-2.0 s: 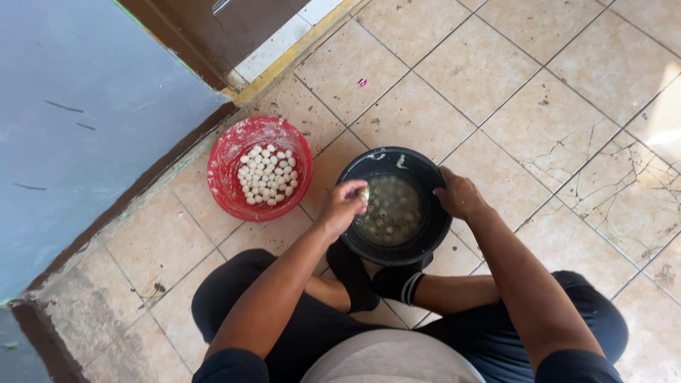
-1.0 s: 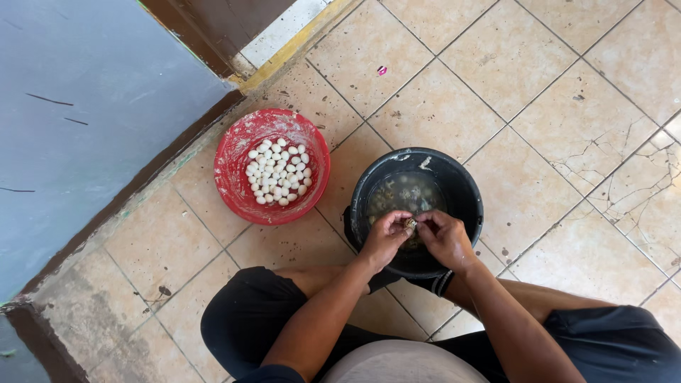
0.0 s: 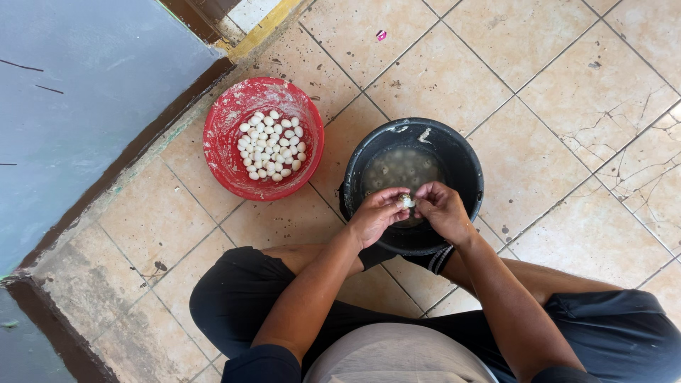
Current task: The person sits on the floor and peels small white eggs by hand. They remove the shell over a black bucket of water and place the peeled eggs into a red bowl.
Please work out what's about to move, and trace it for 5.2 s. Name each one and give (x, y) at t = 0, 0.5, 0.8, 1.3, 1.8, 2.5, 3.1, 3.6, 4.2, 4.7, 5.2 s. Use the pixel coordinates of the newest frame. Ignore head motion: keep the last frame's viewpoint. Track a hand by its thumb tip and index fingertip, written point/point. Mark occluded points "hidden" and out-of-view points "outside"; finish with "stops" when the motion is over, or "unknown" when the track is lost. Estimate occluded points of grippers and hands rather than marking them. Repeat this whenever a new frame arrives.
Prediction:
right hand: (416, 200)/(415, 196) (414, 201)/(413, 195) (416, 202)/(417, 196) (416, 204)/(417, 198) (415, 203)/(415, 196) (430, 199)/(422, 200) (414, 204)/(417, 198) (419, 199)/(418, 197) (412, 202)/(412, 195) stops

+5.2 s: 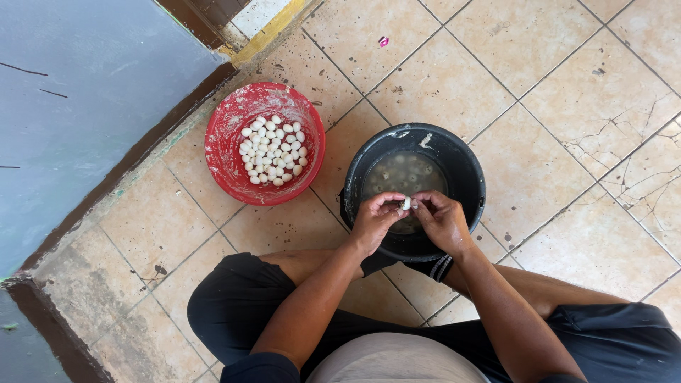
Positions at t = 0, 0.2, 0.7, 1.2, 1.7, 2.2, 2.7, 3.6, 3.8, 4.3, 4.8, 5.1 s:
small quail egg: hidden hidden hidden hidden hidden hidden hidden hidden hidden (415, 200) (412, 212) (410, 215)
left hand: (402, 211)/(405, 198) (406, 214)/(408, 203) (399, 208)/(406, 192) (399, 205)/(407, 194) (396, 202)/(401, 195) (404, 213)/(400, 200) (399, 206)/(404, 197) (261, 173)/(255, 171) (311, 165)/(299, 146) (410, 216)/(410, 203) stops
right hand: (414, 204)/(412, 200) (415, 203)/(413, 200) (420, 201)/(421, 196) (427, 198)/(427, 187) (425, 196)/(430, 196) (410, 207)/(409, 199) (418, 204)/(417, 200) (385, 185)/(380, 183) (392, 187)/(394, 184) (424, 201)/(418, 194) (421, 213)/(420, 205) (416, 213)/(419, 207)

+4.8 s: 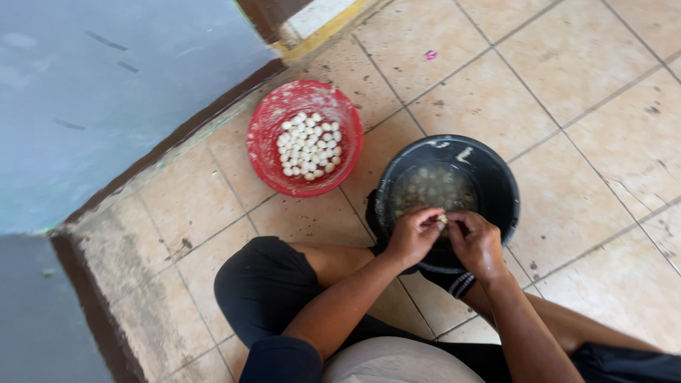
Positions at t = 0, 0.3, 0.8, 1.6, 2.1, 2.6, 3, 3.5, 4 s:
right hand: (450, 222)/(450, 214) (444, 222)/(448, 217) (449, 224)/(449, 222) (450, 220)/(455, 215) (454, 220)/(455, 217) (451, 221)/(455, 215) (452, 219)/(455, 213) (470, 209)/(469, 205) (453, 216)/(456, 211)

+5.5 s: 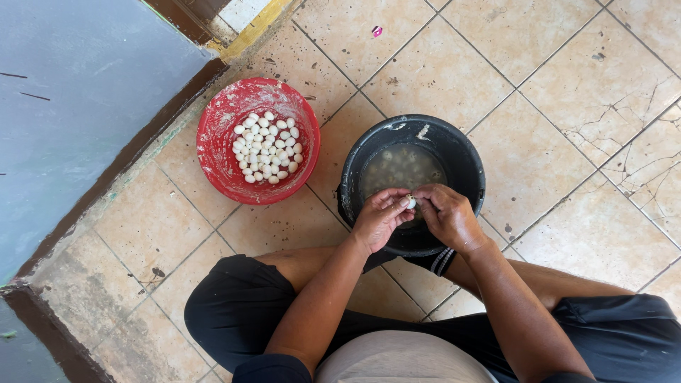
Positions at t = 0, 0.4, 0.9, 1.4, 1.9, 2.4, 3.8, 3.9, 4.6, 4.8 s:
right hand: (417, 200)/(417, 193) (417, 202)/(420, 197) (424, 194)/(423, 191) (419, 196)/(417, 191) (419, 194)/(421, 189) (432, 184)/(436, 185) (423, 196)/(424, 192) (424, 195)/(425, 192) (412, 203)/(414, 195) (413, 201)/(417, 194)

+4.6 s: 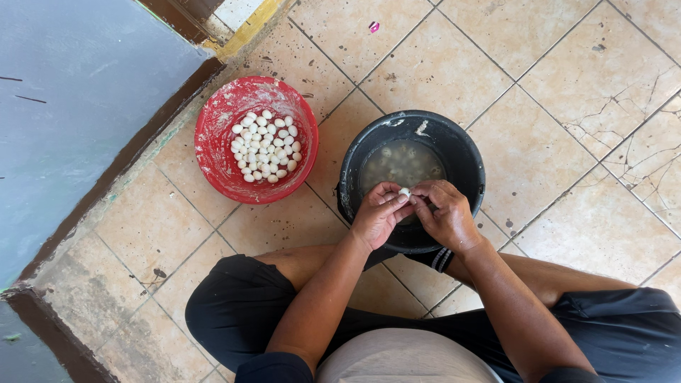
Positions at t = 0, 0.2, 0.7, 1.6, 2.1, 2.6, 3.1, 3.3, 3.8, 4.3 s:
small quail egg: (404, 193) (406, 193) (406, 192) (409, 197) (321, 155) (404, 194) (406, 196) (409, 202) (408, 198) hidden
left hand: (401, 197)/(398, 190) (402, 195)/(399, 191) (396, 189)/(405, 183) (405, 199)/(412, 188) (315, 156)/(320, 144) (396, 194)/(408, 183) (399, 197)/(403, 185) (409, 207)/(411, 195) (408, 203)/(411, 191) (276, 155)/(267, 152)
right hand: (411, 199)/(414, 192) (413, 198)/(417, 190) (415, 197)/(418, 192) (427, 188)/(426, 186) (423, 200)/(426, 195) (407, 203)/(409, 192) (429, 192)/(427, 187) (424, 196)/(423, 189) (435, 189)/(434, 183) (416, 201)/(418, 193)

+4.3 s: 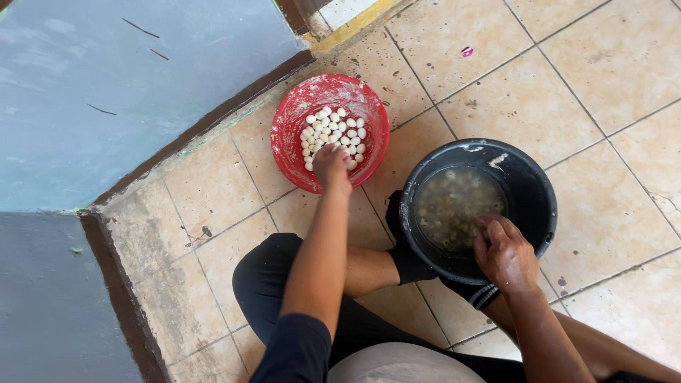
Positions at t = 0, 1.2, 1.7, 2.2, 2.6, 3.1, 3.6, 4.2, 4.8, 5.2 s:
small quail egg: hidden hidden hidden hidden hidden hidden hidden (477, 227) (468, 255) (464, 246)
left hand: (343, 149)/(335, 144) (330, 139)/(330, 136) (320, 133)/(321, 131) (327, 139)/(326, 137) (295, 132)/(297, 131) (434, 164)/(434, 157) (437, 224)/(435, 211) (463, 215)/(464, 199) (468, 259)/(470, 249) (457, 245)/(463, 236)
right hand: (477, 230)/(481, 223) (469, 229)/(475, 228) (470, 229)/(477, 227) (471, 229)/(477, 226) (473, 228)/(479, 226) (486, 214)/(480, 204) (448, 217)/(449, 210) (477, 231)/(479, 222) (479, 247)/(472, 250) (475, 252)/(468, 245)

